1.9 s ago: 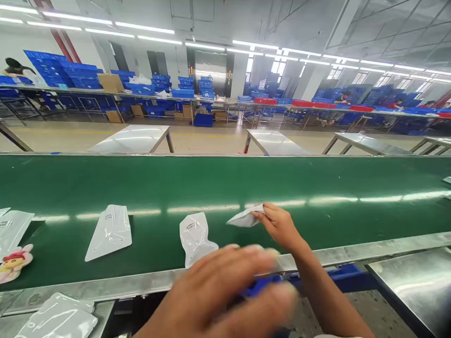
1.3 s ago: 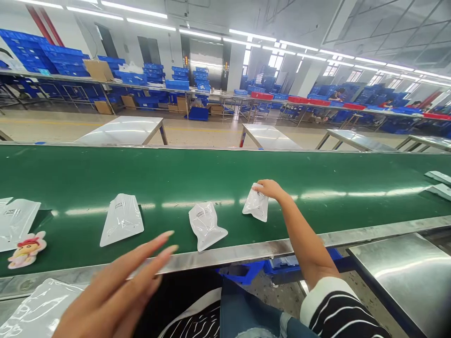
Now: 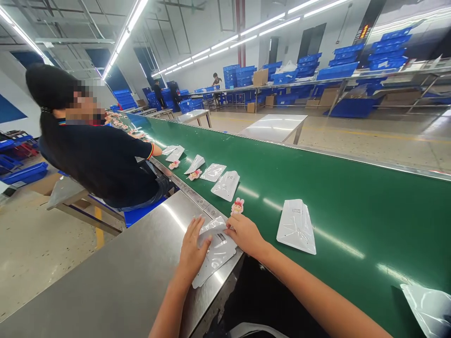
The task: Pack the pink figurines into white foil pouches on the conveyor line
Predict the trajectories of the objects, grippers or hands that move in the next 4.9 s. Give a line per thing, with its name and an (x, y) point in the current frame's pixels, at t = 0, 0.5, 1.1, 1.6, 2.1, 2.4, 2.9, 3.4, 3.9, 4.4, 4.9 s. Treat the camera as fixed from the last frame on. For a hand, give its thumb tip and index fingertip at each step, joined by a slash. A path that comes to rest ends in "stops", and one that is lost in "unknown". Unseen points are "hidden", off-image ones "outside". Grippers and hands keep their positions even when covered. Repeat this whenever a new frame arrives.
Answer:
white foil pouch: (216, 244) (247, 244) (274, 248) (318, 240) (363, 241) (394, 241) (394, 241) (394, 241) (394, 241) (394, 241) hidden
pink figurine: (237, 207) (237, 207) (273, 221) hidden hidden hidden hidden hidden hidden hidden hidden
white foil pouch: (213, 173) (213, 173) (213, 173) (213, 173) (244, 183) (254, 180) (251, 223) (233, 230) (263, 240) (275, 237) (302, 223)
pink figurine: (195, 175) (195, 175) (195, 175) (195, 175) (195, 175) (195, 175) (195, 175) (237, 204) (272, 218) hidden hidden
white foil pouch: hidden (221, 246) (221, 246) (221, 246) (221, 246) (221, 246) (221, 246) (221, 246) (221, 246) (221, 246) (213, 251)
left hand: (208, 236)/(204, 219) (242, 238)/(244, 249) (271, 245)/(265, 241) (305, 245)/(300, 240) (252, 194)/(242, 183) (247, 192)/(247, 193) (234, 233)/(240, 213) (234, 225)/(234, 223) (270, 241)/(263, 240) (285, 248)/(282, 243) (217, 230)/(212, 223)
right hand: (227, 230)/(229, 230) (253, 198)/(253, 206) (272, 207)/(279, 219) (294, 238)/(286, 244) unknown

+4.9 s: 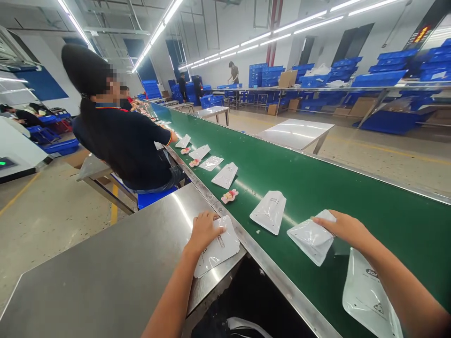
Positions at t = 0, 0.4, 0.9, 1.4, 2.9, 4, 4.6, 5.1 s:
white foil pouch: (312, 238) (348, 240) (348, 240) (348, 240) (348, 240) hidden hidden hidden
white foil pouch: (217, 246) (220, 246) (235, 250) (238, 237) (354, 242) stops
pink figurine: (229, 196) (229, 196) (229, 196) (246, 205) hidden hidden hidden hidden
white foil pouch: (211, 163) (211, 163) (211, 163) (211, 163) (252, 183) (217, 210) (234, 216) (251, 218)
pink figurine: (195, 162) (195, 162) (195, 162) (195, 162) (195, 162) (231, 193) (240, 195) hidden
left hand: (222, 227)/(218, 219) (216, 217)/(219, 218) (233, 241)/(237, 237) (244, 241)/(241, 239) (245, 193)/(245, 191) (214, 204)/(217, 203) (237, 217)/(234, 215) (255, 214)/(253, 216)
right hand: (315, 216)/(325, 224) (283, 211)/(280, 204) (237, 222)/(237, 225) (251, 197)/(253, 205) (318, 204)/(318, 198) (236, 193)/(234, 200) (244, 184)/(246, 193) (247, 210)/(249, 222)

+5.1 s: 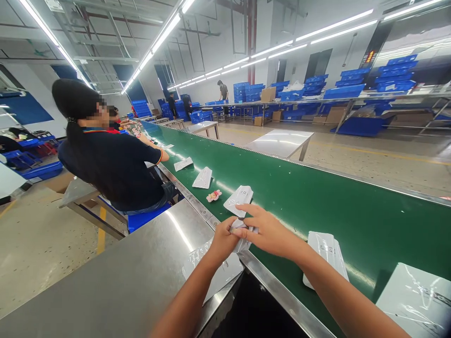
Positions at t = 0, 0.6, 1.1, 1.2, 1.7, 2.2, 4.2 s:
white foil pouch: (241, 235) (285, 235) (304, 245) stops
white foil pouch: (215, 269) (215, 266) (212, 256) (213, 257) (213, 238) (225, 247) outside
pink figurine: (214, 195) (214, 195) (214, 195) (214, 195) (226, 213) hidden hidden
white foil pouch: hidden hidden hidden hidden (212, 277) (212, 277) (210, 258)
left hand: (248, 228)/(247, 229) (218, 248)/(214, 242) (211, 244)/(210, 237) (214, 250)/(217, 246) (215, 238)/(216, 237) (226, 241)/(225, 238) (209, 234)/(202, 235)
right hand: (239, 225)/(242, 236) (289, 210)/(294, 215) (216, 237)/(217, 238) (213, 234)/(215, 237) (230, 202)/(234, 208) (221, 217)/(228, 225) (376, 297)/outside

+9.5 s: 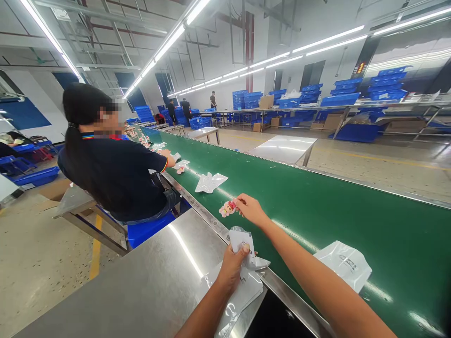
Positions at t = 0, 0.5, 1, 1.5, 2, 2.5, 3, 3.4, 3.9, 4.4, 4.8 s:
white foil pouch: (245, 249) (292, 275) (304, 290) (326, 246) outside stops
pink figurine: (228, 208) (266, 244) hidden hidden hidden hidden hidden hidden hidden hidden hidden
white foil pouch: (217, 180) (217, 180) (217, 180) (217, 180) (217, 180) (217, 180) (259, 197) (274, 223) (278, 258) (294, 287) (265, 255)
left hand: (248, 245)/(249, 244) (275, 261)/(271, 254) (291, 284)/(285, 261) (237, 247)/(233, 244) (238, 265)/(230, 260) (230, 252)/(229, 240) (238, 239)/(242, 231) (269, 261)/(253, 225) (258, 251)/(263, 246) (268, 263)/(270, 256) (253, 245)/(255, 241)
right hand: (235, 201)/(235, 206) (263, 234)/(270, 240) (282, 265)/(277, 278) (315, 220)/(321, 231) (326, 217)/(323, 215) (257, 209)/(256, 202) (257, 203)/(256, 203) (275, 219)/(273, 234) (275, 229)/(271, 212) (276, 254)/(272, 259) (258, 204)/(255, 207)

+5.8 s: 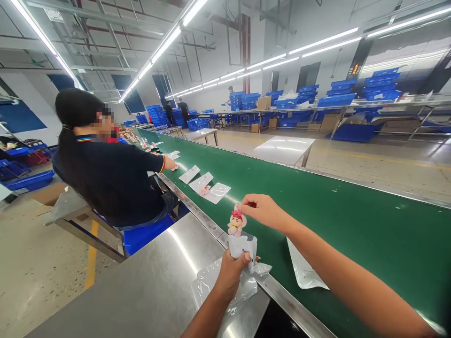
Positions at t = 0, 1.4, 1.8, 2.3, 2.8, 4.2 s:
white foil pouch: (245, 253) (361, 258) stops
white foil pouch: (218, 192) (244, 206) (257, 235) (229, 232) (231, 232) (313, 260)
pink figurine: (205, 191) (205, 191) (205, 191) (236, 208) (232, 197) hidden
left hand: (250, 252)/(250, 250) (241, 216)/(243, 216) (244, 220)/(247, 213) (223, 222)/(224, 220) (235, 228)/(234, 226) (234, 267)/(226, 258)
right hand: (240, 207)/(246, 213) (307, 211)/(308, 210) (262, 220)/(261, 227) (239, 203)/(239, 211) (239, 189)/(237, 193) (300, 234)/(312, 244)

